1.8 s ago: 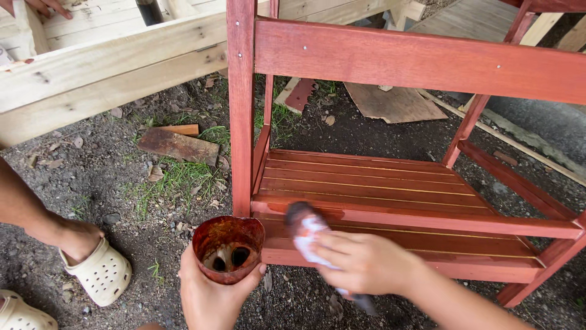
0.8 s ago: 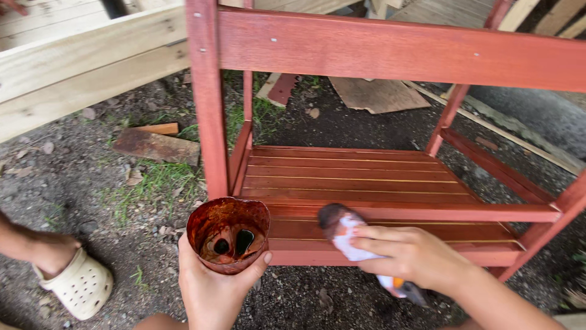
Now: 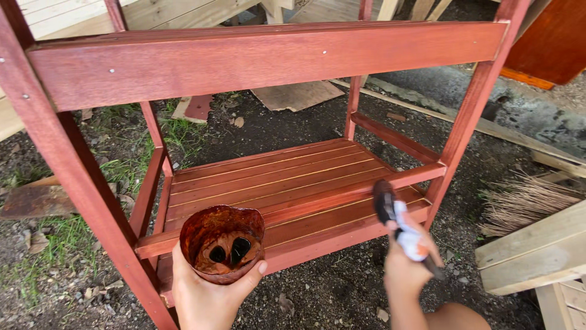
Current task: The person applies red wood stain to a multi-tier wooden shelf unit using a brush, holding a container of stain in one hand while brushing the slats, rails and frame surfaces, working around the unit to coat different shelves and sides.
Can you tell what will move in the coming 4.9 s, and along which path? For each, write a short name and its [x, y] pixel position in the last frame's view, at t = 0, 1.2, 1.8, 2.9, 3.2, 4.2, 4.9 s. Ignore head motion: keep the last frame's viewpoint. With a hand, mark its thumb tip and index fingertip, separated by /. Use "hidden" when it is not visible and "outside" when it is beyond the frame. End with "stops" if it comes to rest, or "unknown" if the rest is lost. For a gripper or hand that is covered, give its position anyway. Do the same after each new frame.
cut plastic bottle cup of red stain: [223, 244] [312, 229] [325, 236] [301, 238] [258, 237] [64, 303] [233, 289]
paintbrush with cloth-wrapped handle: [405, 229] [386, 229] [432, 205] [474, 191] [413, 209] [245, 259] [265, 294]
left hand: [263, 260]/[200, 229] [345, 258]/[289, 206] [357, 265]/[298, 208] [336, 265]/[280, 213] [294, 257]/[239, 219] [136, 298]/[37, 293] [264, 310]/[197, 269]
right hand: [391, 224]/[404, 219] [385, 226]/[386, 214] [423, 199]/[429, 189] [461, 178]/[476, 172] [398, 199]/[409, 192] [230, 255]/[236, 244] [254, 308]/[248, 281]

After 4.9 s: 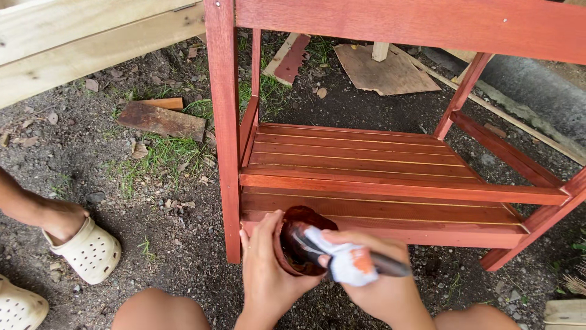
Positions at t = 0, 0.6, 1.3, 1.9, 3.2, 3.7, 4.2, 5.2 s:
cut plastic bottle cup of red stain: [303, 240] [370, 249] [396, 281] [397, 288] [394, 281] [362, 266] [335, 277] [270, 267]
paintbrush with cloth-wrapped handle: [339, 255] [388, 260] [510, 238] [554, 232] [511, 226] [458, 231] [436, 223] [425, 220]
left hand: [325, 269]/[278, 211] [380, 263]/[348, 222] [373, 261]/[368, 252] [372, 270]/[372, 259] [408, 310]/[371, 241] [374, 291]/[337, 233] [350, 297]/[311, 249] [296, 282]/[248, 250]
right hand: [325, 263]/[327, 237] [390, 267]/[382, 245] [503, 229]/[512, 228] [539, 223]/[546, 228] [513, 242]/[504, 224] [456, 238]/[454, 218] [426, 225]/[430, 212] [412, 217]/[419, 213]

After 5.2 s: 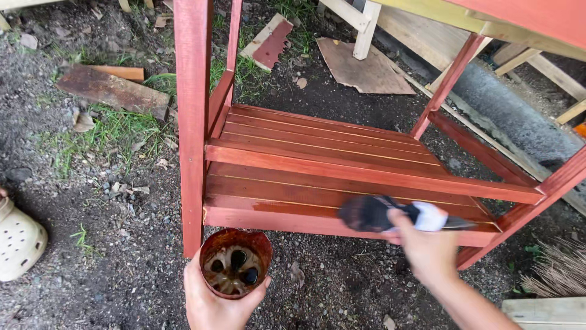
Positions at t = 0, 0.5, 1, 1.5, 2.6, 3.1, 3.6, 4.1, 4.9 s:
cut plastic bottle cup of red stain: [235, 263] [226, 262] [216, 265] [224, 263] [251, 262] [314, 267] [337, 276] [323, 269] [218, 262]
paintbrush with cloth-wrapped handle: [405, 215] [260, 196] [260, 185] [264, 196] [292, 196] [437, 210] [502, 220] [467, 212] [247, 183]
left hand: [265, 280]/[210, 242] [258, 277]/[199, 247] [251, 277]/[193, 248] [257, 275]/[197, 248] [275, 278]/[221, 244] [332, 291]/[287, 235] [361, 305]/[318, 241] [345, 298]/[313, 237] [261, 273]/[199, 241]
right hand: [393, 212]/[398, 209] [259, 193]/[267, 185] [261, 186]/[269, 178] [266, 189]/[276, 182] [282, 196]/[288, 194] [427, 211]/[433, 205] [501, 220]/[514, 216] [464, 212]/[467, 203] [238, 188]/[242, 176]

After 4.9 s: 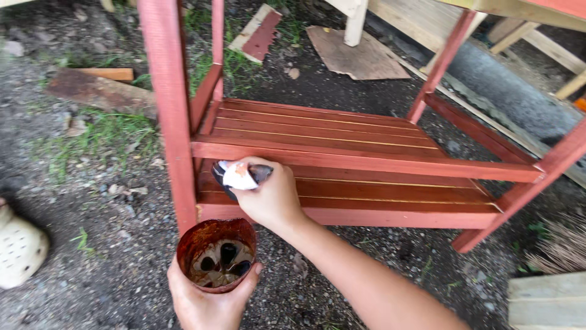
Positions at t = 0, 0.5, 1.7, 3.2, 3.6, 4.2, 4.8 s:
cut plastic bottle cup of red stain: [216, 256] [203, 251] [222, 241] [239, 239] [202, 237] [320, 250] [366, 245]
paintbrush with cloth-wrapped handle: [240, 175] [261, 172] [265, 170] [296, 185] [451, 203] [445, 240] [511, 269]
left hand: [260, 265]/[196, 236] [244, 259]/[174, 241] [261, 251]/[192, 230] [278, 250]/[210, 226] [245, 246]/[176, 225] [343, 274]/[296, 218] [380, 271]/[341, 213]
right hand: [231, 181]/[235, 169] [252, 165]/[260, 163] [260, 166]/[267, 164] [294, 183]/[304, 184] [444, 201]/[458, 197] [440, 243]/[452, 233] [486, 270]/[509, 258]

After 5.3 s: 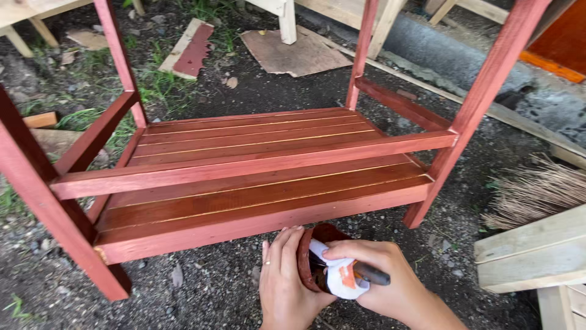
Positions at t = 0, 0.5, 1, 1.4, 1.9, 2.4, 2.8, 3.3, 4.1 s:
cut plastic bottle cup of red stain: [322, 259] [305, 257] [296, 270] [288, 281] [293, 275] [297, 274] [299, 275] [304, 276] [297, 275]
paintbrush with cloth-wrapped handle: [341, 270] [363, 241] [457, 236] [301, 283] [441, 240] [335, 257] [463, 224] [431, 222] [431, 225]
left hand: [340, 284]/[299, 227] [323, 283]/[282, 233] [315, 294]/[271, 247] [301, 294]/[268, 258] [313, 298]/[269, 251] [314, 300]/[274, 251] [317, 300]/[279, 249] [320, 304]/[282, 250] [314, 301]/[275, 252]
right hand: [340, 281]/[332, 252] [360, 251]/[368, 241] [445, 233]/[459, 231] [313, 308]/[307, 287] [435, 235]/[448, 231] [339, 276]/[339, 262] [453, 225]/[466, 225] [417, 227]/[424, 219] [416, 234]/[426, 226]

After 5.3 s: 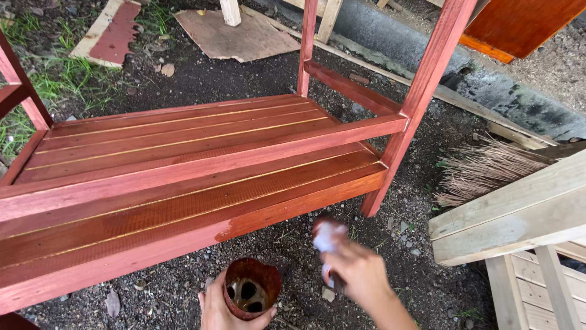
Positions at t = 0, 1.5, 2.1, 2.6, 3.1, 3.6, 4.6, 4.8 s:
cut plastic bottle cup of red stain: [252, 288] [238, 292] [203, 304] [200, 299] [185, 307] [191, 300] [173, 306] [178, 306]
paintbrush with cloth-wrapped handle: [330, 249] [337, 255] [263, 237] [284, 241] [193, 278] [320, 226] [273, 231] [334, 211]
left hand: [273, 311]/[228, 265] [261, 313]/[211, 267] [228, 324]/[168, 289] [227, 317]/[165, 285] [217, 319]/[149, 295] [220, 317]/[155, 288] [205, 320]/[131, 296] [208, 320]/[129, 296]
right hand: [331, 265]/[325, 259] [345, 266]/[332, 256] [259, 250]/[258, 232] [289, 248]/[283, 235] [198, 293]/[189, 277] [324, 224]/[312, 220] [283, 237]/[275, 222] [331, 206]/[320, 208]

